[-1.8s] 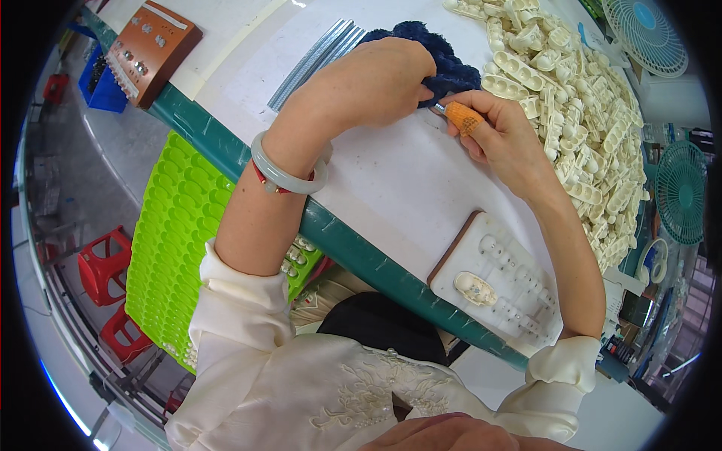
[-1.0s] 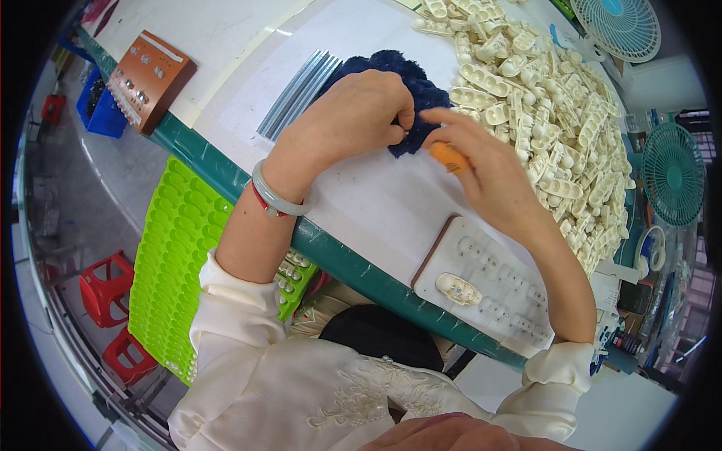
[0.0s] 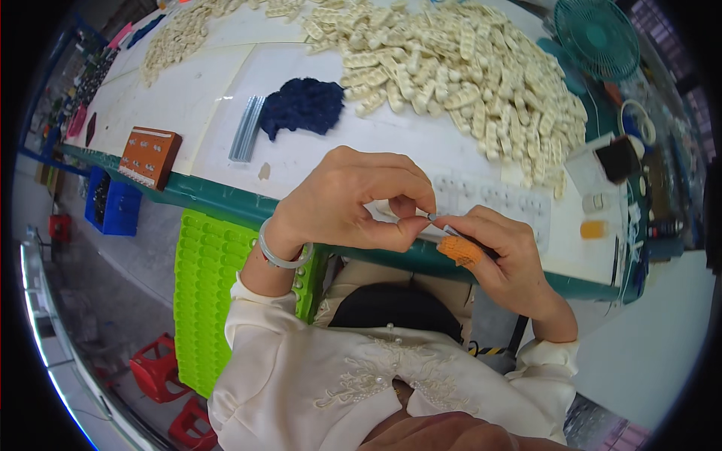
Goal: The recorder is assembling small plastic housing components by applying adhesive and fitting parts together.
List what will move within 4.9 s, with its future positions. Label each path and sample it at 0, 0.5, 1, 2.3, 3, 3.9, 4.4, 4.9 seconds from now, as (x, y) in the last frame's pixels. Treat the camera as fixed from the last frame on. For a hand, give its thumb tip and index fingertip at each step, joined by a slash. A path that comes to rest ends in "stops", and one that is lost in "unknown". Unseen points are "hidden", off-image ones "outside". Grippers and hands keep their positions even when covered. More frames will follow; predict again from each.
silver rod of stacked magnets: (469, 241) (496, 284) (515, 286) (486, 267) hidden (492, 265) stops
thin black blade tool: (616, 260) (616, 260) (616, 260) (592, 286) (525, 254) (500, 276) stops
left hand: (410, 219)/(421, 209) (485, 291)/(497, 273) (517, 291)/(527, 284) (476, 274)/(481, 266) (493, 268)/(491, 261) (481, 275)/(487, 269) stops
right hand: (454, 251)/(440, 219) (488, 298)/(481, 280) (509, 301)/(507, 287) (585, 295)/(581, 287) (522, 267)/(520, 270) (494, 298)/(506, 298) (492, 291)/(505, 300) (490, 292)/(504, 302)

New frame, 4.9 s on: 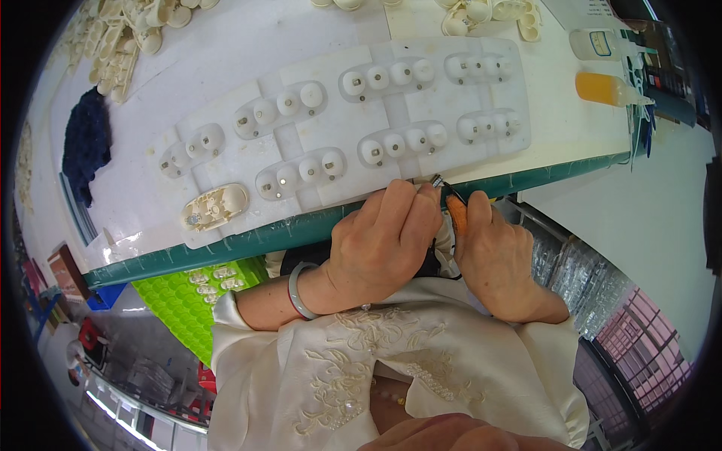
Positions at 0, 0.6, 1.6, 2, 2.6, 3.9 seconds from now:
silver rod of stacked magnets: (434, 182) (427, 180) (314, 263) (272, 257) (287, 254) (292, 261)
thin black blade tool: (455, 194) (598, 159) hidden hidden (614, 141) (614, 141)
left hand: (424, 197)/(424, 198) (420, 189)/(423, 186) (335, 262)/(329, 255) (280, 256)/(278, 241) (294, 255)/(280, 247) (291, 266)/(271, 266)
right hand: (450, 210)/(476, 224) (588, 159)/(593, 165) (601, 113)/(622, 81) (587, 87)/(603, 78) (374, 237)/(351, 215) (313, 259)/(301, 250)

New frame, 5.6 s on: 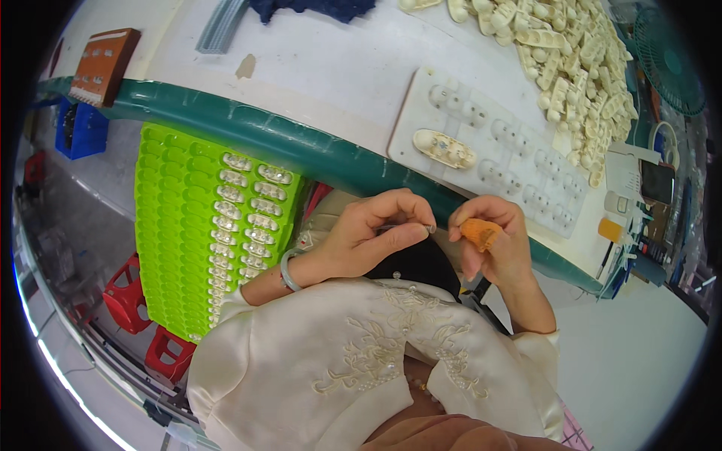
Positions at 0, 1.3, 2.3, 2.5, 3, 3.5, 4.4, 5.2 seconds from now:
silver rod of stacked magnets: (422, 228) (470, 160) (470, 216) (484, 236) (525, 276) (530, 299) (525, 313) (502, 280)
left hand: (422, 234)/(428, 225) (423, 194)/(421, 194) (447, 223)/(465, 207) (459, 237)/(481, 226) (504, 279)/(529, 275) (527, 305)/(538, 301) (524, 321)/(531, 318) (504, 289)/(516, 283)
right hand: (463, 231)/(456, 226) (483, 174)/(485, 154) (478, 227)/(488, 204) (490, 242)/(501, 230) (516, 281)/(533, 275) (544, 311)/(547, 311) (546, 343)/(549, 331) (520, 291)/(519, 279)

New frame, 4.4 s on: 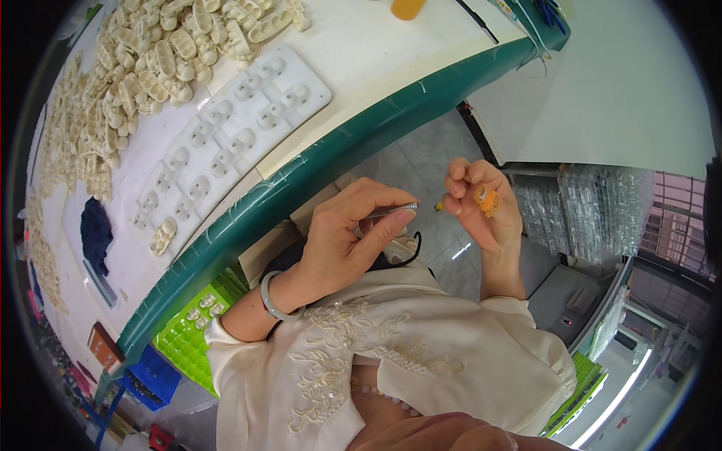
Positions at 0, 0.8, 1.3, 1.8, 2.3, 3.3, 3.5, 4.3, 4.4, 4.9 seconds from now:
silver rod of stacked magnets: (390, 211) (285, 239) (217, 263) (191, 275) (140, 242) (152, 254) (146, 248) (157, 263) stops
left hand: (403, 218)/(410, 204) (295, 243)/(285, 232) (223, 277)/(207, 265) (206, 280)/(189, 270) (160, 241)/(147, 231) (165, 237)/(158, 229) (165, 241)/(156, 232) (180, 249)/(159, 244) stops
right hand: (485, 195)/(473, 179) (321, 220)/(312, 210) (234, 254)/(229, 246) (214, 260)/(212, 262) (207, 235)/(187, 230) (216, 234)/(203, 228) (219, 236)/(198, 229) (220, 240)/(194, 234) stops

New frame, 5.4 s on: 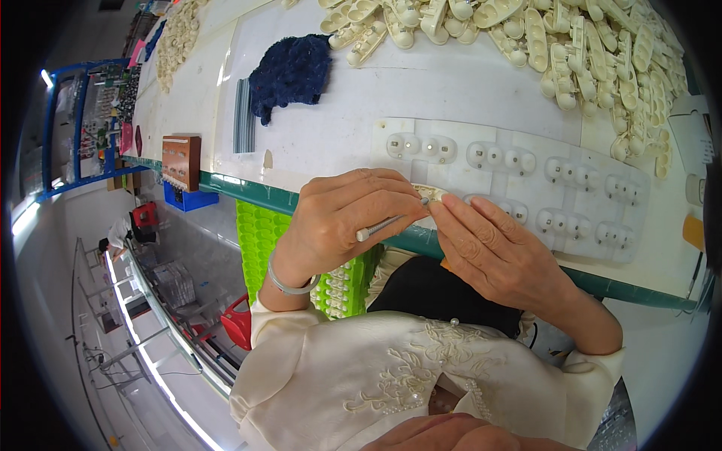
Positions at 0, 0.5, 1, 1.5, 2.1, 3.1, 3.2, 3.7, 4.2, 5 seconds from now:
silver rod of stacked magnets: (386, 223) (388, 217) (259, 136) (286, 93) (285, 107) stops
left hand: (412, 218)/(413, 204) (409, 212)/(413, 200) (278, 118)/(272, 105) (293, 105)/(289, 93) (428, 234)/(432, 213) (407, 228)/(433, 208) (407, 226)/(433, 208) (408, 226)/(435, 209) (411, 225)/(433, 211) (407, 216)/(417, 204)
right hand: (460, 255)/(449, 230) (455, 254)/(448, 236) (457, 248)/(455, 237) (465, 241)/(460, 226) (465, 249)/(465, 235) (470, 247)/(473, 236) (474, 245)/(475, 234) (471, 249)/(472, 236) (472, 248)/(477, 240) (555, 257)/(566, 257)

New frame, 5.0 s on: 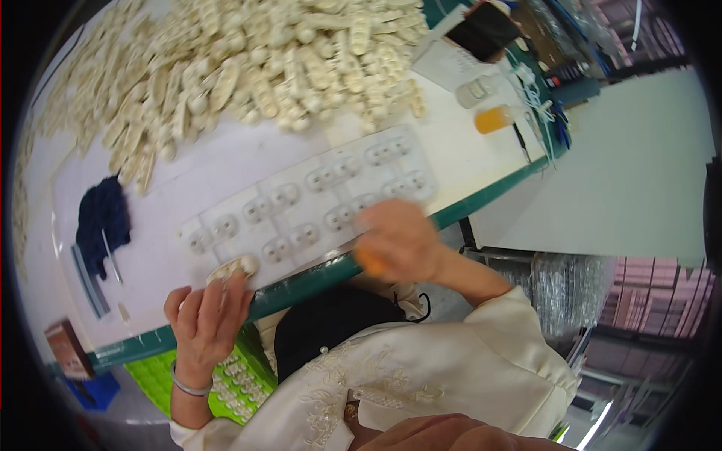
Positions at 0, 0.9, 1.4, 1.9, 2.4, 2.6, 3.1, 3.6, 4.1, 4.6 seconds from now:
clear glue bottle with green needle tip: (476, 91) (485, 83) (485, 124) (488, 144) (423, 151) (400, 182) (373, 274) (365, 274) (368, 270) (377, 257)
left hand: (242, 293)/(240, 280) (250, 297)/(238, 280) (262, 293)/(248, 274) (268, 295)/(258, 273) (269, 294)/(257, 271) (269, 294)/(259, 270) (268, 295)/(258, 272) (270, 293)/(261, 272) (262, 288)/(250, 278) (270, 291)/(261, 272)
right hand: (370, 239)/(375, 233) (468, 89)/(512, 79) (473, 133)/(509, 112) (470, 160)/(481, 130) (477, 138)/(407, 114) (463, 181)/(402, 140) (368, 276)/(377, 240) (351, 277)/(366, 243) (337, 269)/(367, 239) (342, 253)/(376, 228)

